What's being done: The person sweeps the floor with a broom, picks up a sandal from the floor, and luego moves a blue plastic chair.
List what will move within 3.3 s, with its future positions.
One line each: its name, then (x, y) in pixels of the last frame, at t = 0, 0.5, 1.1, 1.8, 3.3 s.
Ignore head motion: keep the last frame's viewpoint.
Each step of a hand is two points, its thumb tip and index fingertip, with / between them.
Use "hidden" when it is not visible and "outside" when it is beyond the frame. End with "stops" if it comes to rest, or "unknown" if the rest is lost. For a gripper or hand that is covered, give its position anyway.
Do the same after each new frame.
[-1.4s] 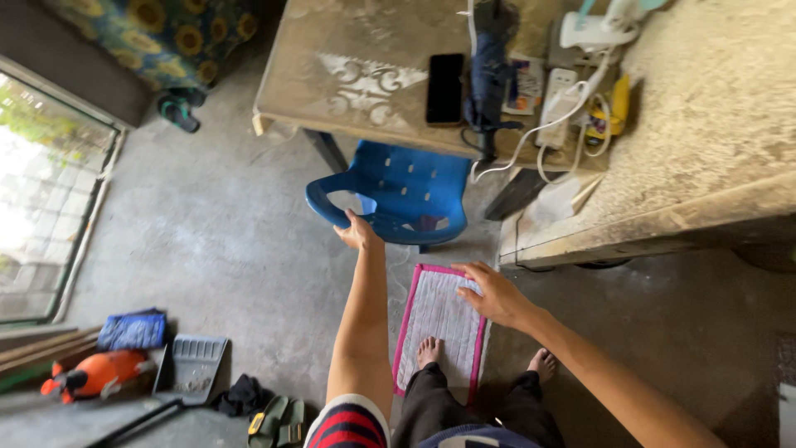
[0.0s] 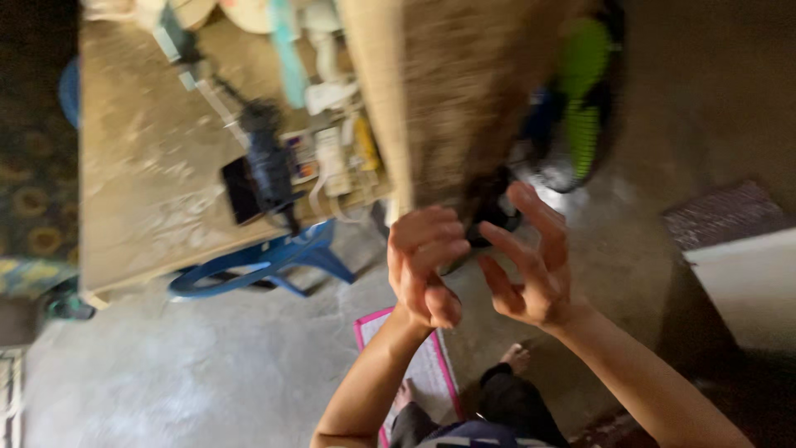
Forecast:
left hand: (442, 282)/(458, 239) outside outside outside outside
right hand: (483, 254)/(486, 226) outside outside outside outside

